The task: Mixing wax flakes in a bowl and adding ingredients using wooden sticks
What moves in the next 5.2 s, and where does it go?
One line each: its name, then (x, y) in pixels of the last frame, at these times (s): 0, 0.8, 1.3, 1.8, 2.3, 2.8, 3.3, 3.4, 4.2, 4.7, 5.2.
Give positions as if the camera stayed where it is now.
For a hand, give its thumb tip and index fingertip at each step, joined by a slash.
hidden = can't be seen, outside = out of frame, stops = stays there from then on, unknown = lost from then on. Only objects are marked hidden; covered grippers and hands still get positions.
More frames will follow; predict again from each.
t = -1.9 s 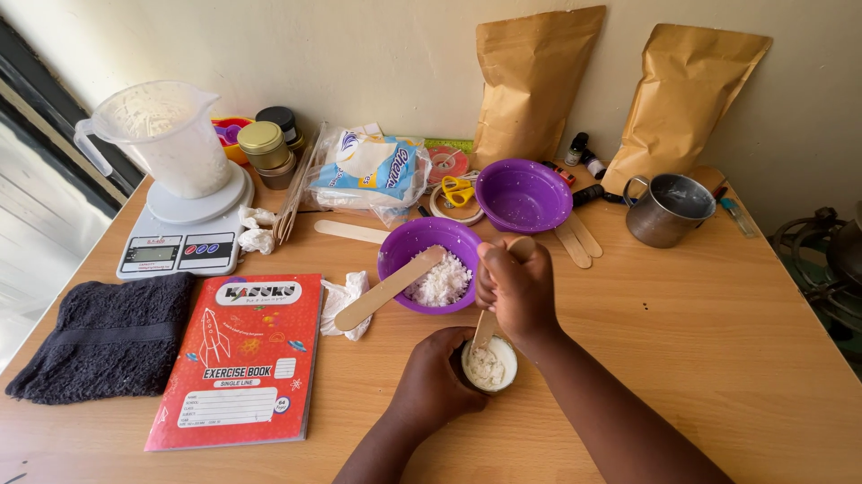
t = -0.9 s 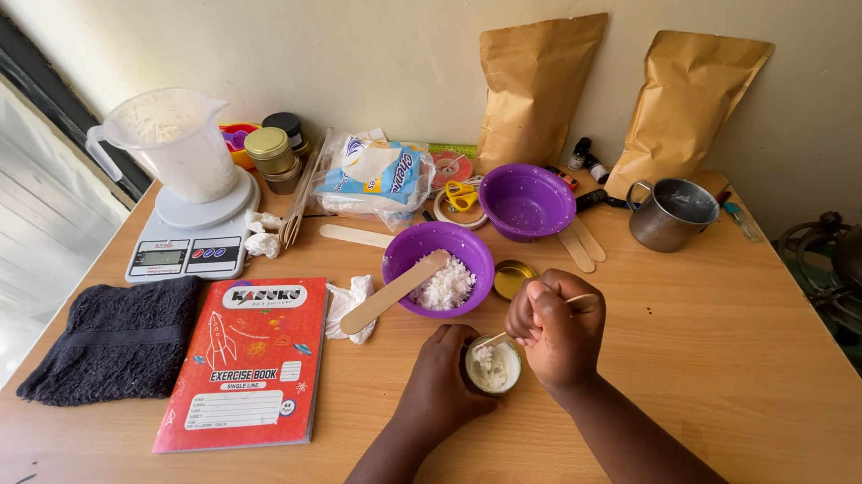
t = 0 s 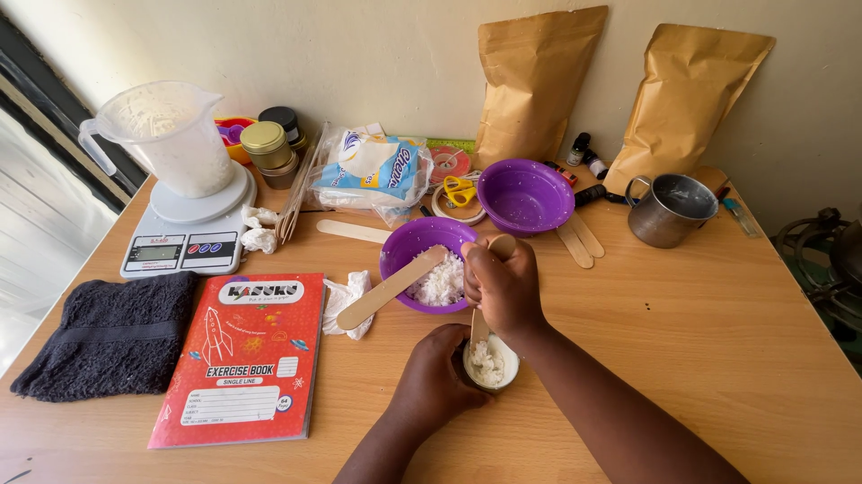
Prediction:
small gold tin of wax: (490, 363) (493, 360) (490, 360) (492, 361) (490, 364) (488, 358) (491, 364) (499, 380) (454, 260) (446, 250) (432, 243)
pale wide wooden stick: (488, 296) (523, 298) (518, 308) (478, 289) (489, 297) (515, 299) (500, 306) (489, 311) (542, 265) (525, 265) (504, 282)
left hand: (489, 402)/(479, 348) (499, 413)/(474, 316) (491, 397)/(485, 336) (491, 400)/(478, 362) (475, 394)/(475, 319) (501, 410)/(467, 330) (488, 403)/(487, 347) (490, 422)/(472, 383) (436, 293)/(450, 210) (430, 281)/(448, 230) (420, 279)/(443, 233)
right hand: (466, 250)/(491, 278) (514, 268)/(537, 292) (511, 277)/(527, 306) (448, 255)/(478, 275) (466, 263)/(497, 290) (506, 269)/(528, 299) (483, 276)/(510, 302) (463, 285)/(494, 301) (535, 253)/(526, 271) (509, 241)/(499, 267) (476, 266)/(477, 288)

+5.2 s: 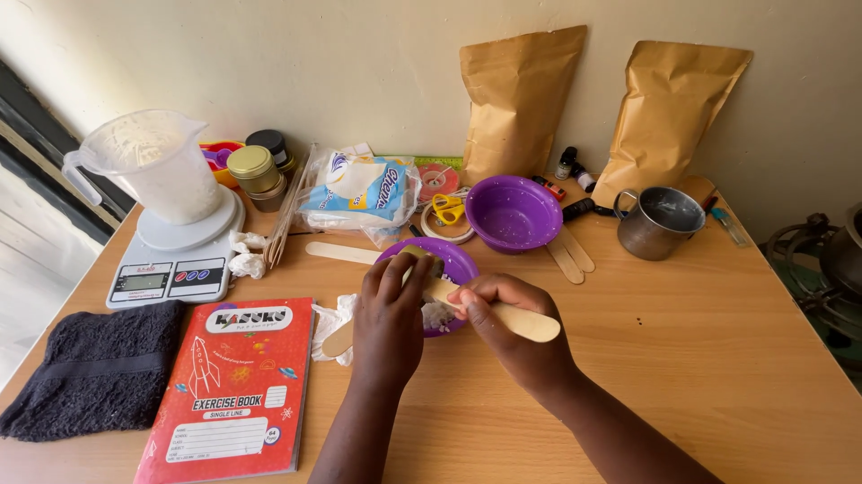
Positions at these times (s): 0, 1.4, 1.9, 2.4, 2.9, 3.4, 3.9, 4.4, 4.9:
small gold tin of wax: (420, 266) (404, 270) (399, 274) (400, 273) (436, 307) (497, 381) (495, 396) (499, 407) (499, 407)
pale wide wooden stick: (490, 309) (487, 324) (504, 349) (506, 333) (561, 288) (604, 296) (540, 341) (573, 402) (579, 409)
left hand: (410, 302)/(431, 257) (403, 290)/(418, 255) (389, 305)/(401, 250) (389, 305)/(401, 251) (448, 320)/(421, 290) (502, 421)/(490, 359) (494, 456)/(494, 354) (452, 381)/(474, 346) (486, 345)/(480, 363)
right hand: (462, 294)/(463, 315) (461, 324)/(470, 338) (489, 357)/(471, 358) (496, 343)/(476, 345) (530, 281)/(530, 286) (611, 249)/(597, 284) (508, 307)/(529, 344) (582, 382)/(563, 388) (582, 398)/(562, 402)

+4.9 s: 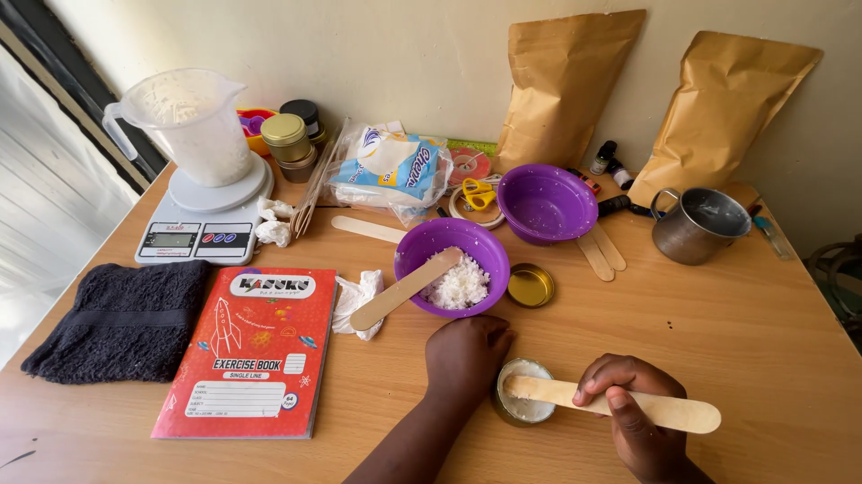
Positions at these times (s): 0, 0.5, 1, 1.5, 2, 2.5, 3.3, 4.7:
pale wide wooden stick: (609, 402) (608, 409) (608, 407) (598, 417) (571, 420) (570, 413) (553, 416) (551, 417)
wide wooden stick with waxy tip: (405, 289) (405, 289) (414, 276) (401, 266) (379, 265) (390, 276) (378, 263) (380, 263)
left hand: (508, 332)/(500, 349) (462, 290)/(464, 304) (418, 279)/(379, 254) (379, 274)/(370, 265) (318, 268)/(317, 265) (344, 268)/(343, 261) (350, 269)/(351, 263) (342, 269)/(338, 262)
right hand: (614, 391)/(589, 394) (613, 402)/(587, 408) (613, 401)/(586, 400) (591, 415)/(570, 414) (591, 435)/(546, 420) (582, 413)/(545, 413) (561, 442)/(536, 432) (561, 444)/(536, 436)

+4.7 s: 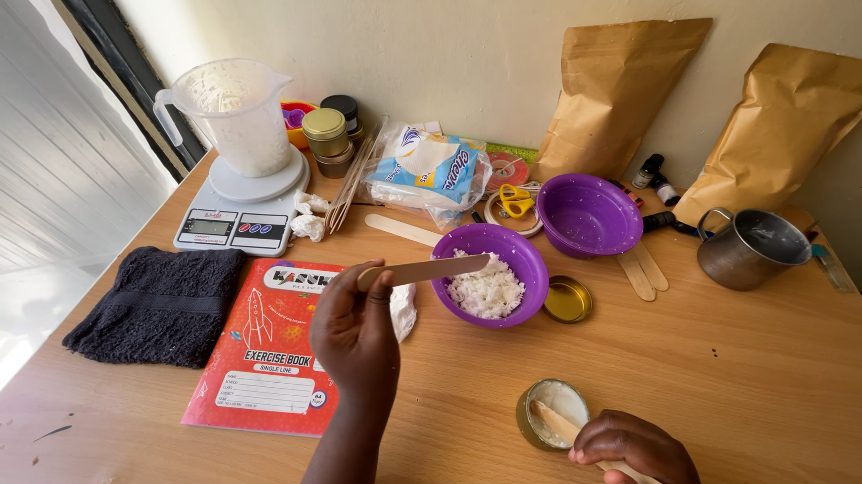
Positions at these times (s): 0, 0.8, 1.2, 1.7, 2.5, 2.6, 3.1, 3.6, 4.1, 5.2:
pale wide wooden stick: (595, 445) (594, 447) (594, 447) (593, 446) (590, 447) (590, 446) (589, 446) (588, 447) (588, 446) (658, 438)
wide wooden stick with waxy tip: (423, 270) (409, 259) (415, 259) (431, 265) (427, 266) (427, 266) (424, 265) (434, 259) (438, 277) (429, 271)
left hand: (385, 274)/(380, 267) (371, 265)/(364, 257) (396, 277)/(363, 271) (374, 275)/(378, 279) (448, 297)/(438, 292) (447, 301)/(442, 293) (438, 303)/(433, 297) (440, 303)/(437, 294) (440, 305)/(438, 293) (512, 381)/(483, 336)
right hand: (608, 477)/(576, 463) (606, 478)/(574, 466) (604, 474)/(573, 462) (602, 474)/(574, 464) (599, 478)/(571, 466) (600, 477)/(573, 466) (601, 479)/(572, 465) (600, 480)/(571, 469) (601, 481)/(571, 469) (649, 416)/(612, 398)

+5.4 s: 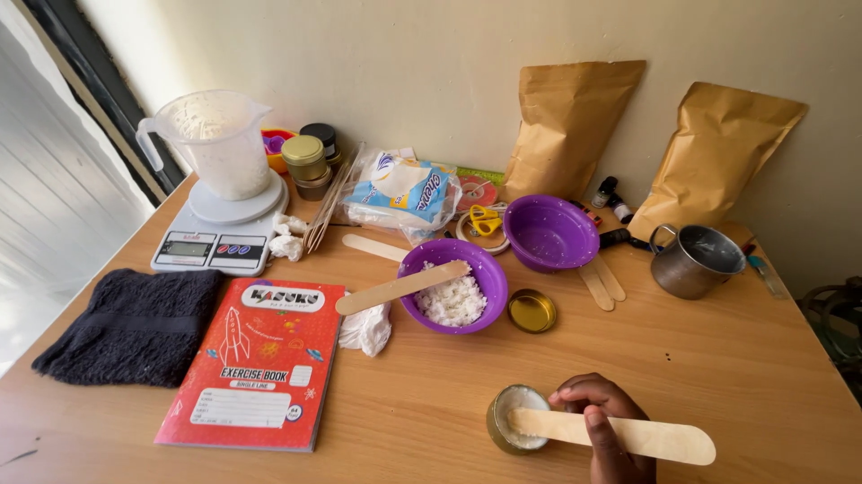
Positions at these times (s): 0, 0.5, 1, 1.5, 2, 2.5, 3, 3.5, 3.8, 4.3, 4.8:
small gold tin of wax: (519, 419) (519, 419) (519, 419) (519, 419) (518, 406) stops
pale wide wooden stick: (610, 433) (608, 436) (603, 432) (606, 416) (576, 367) (589, 360) (580, 376) (580, 385) (582, 385) (580, 383) (576, 371)
right hand: (594, 413)/(564, 399) (586, 414)/(557, 402) (589, 412)/(562, 398) (582, 388)/(577, 374) (584, 324)/(575, 314) (611, 318)/(585, 320) (649, 346)/(611, 371) (638, 374)/(611, 406) (645, 374)/(614, 405) (626, 367)/(631, 410) (637, 327)/(630, 374)

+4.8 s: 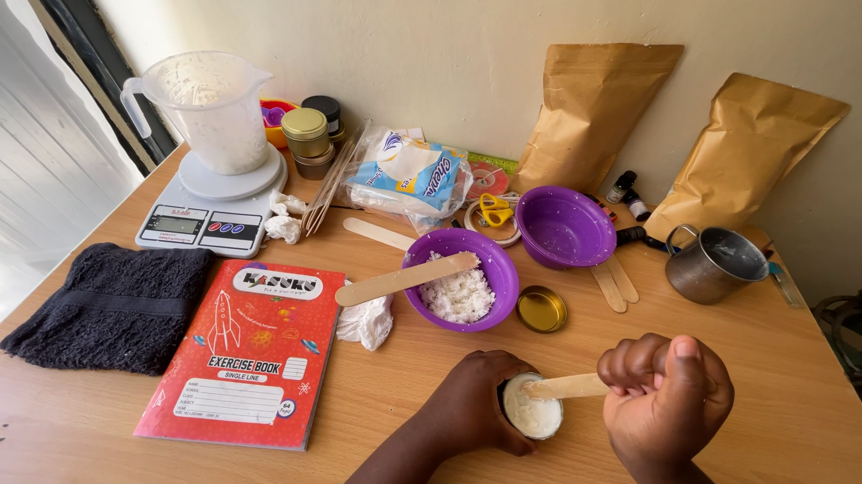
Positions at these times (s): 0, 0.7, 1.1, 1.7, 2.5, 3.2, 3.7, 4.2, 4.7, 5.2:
pale wide wooden stick: (606, 383) (603, 369) (629, 379) (618, 394) (615, 369) (609, 383) (610, 372) (610, 370) (603, 395) (604, 373)
left hand: (530, 454)/(541, 383) (533, 457)/(541, 386) (533, 468)/(526, 351) (527, 449)/(528, 371) (525, 444)/(530, 371) (526, 447)/(528, 370) (526, 446)/(531, 371) (527, 445)/(528, 372) (528, 443)/(520, 370) (529, 444)/(520, 368)
right hand: (682, 341)/(667, 391) (678, 300)/(675, 344) (726, 333)/(702, 386) (684, 376)/(666, 425) (719, 306)/(686, 353) (687, 339)/(659, 389) (699, 312)/(668, 363) (711, 303)/(679, 351) (680, 386)/(655, 424) (699, 324)/(666, 368)

